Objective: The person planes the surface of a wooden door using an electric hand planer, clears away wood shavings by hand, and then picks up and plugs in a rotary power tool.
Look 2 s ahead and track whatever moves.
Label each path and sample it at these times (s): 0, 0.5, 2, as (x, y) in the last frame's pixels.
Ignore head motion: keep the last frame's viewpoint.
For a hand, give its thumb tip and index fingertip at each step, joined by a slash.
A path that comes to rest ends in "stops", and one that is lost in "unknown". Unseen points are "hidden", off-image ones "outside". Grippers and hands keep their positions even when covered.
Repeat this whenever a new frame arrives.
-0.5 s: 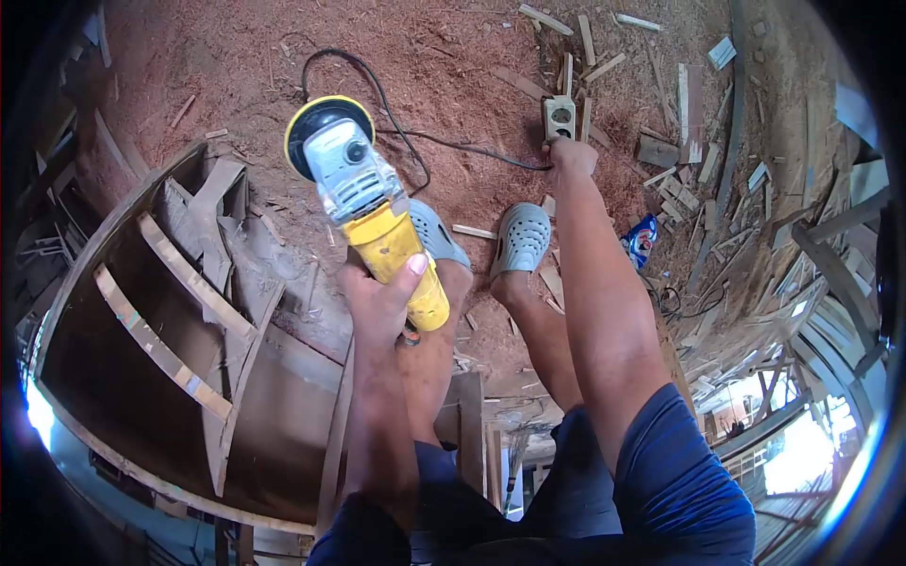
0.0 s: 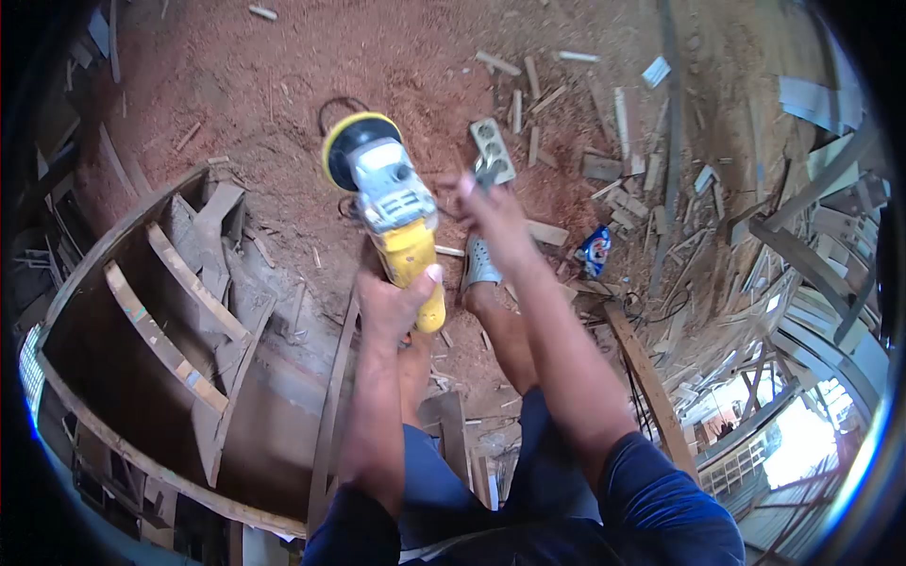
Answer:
yellow angle grinder with sanding disc: (394, 219) outside outside
left hand: (437, 270)/(410, 234) outside (560, 565)/(564, 561)
right hand: (458, 186)/(450, 190) outside outside

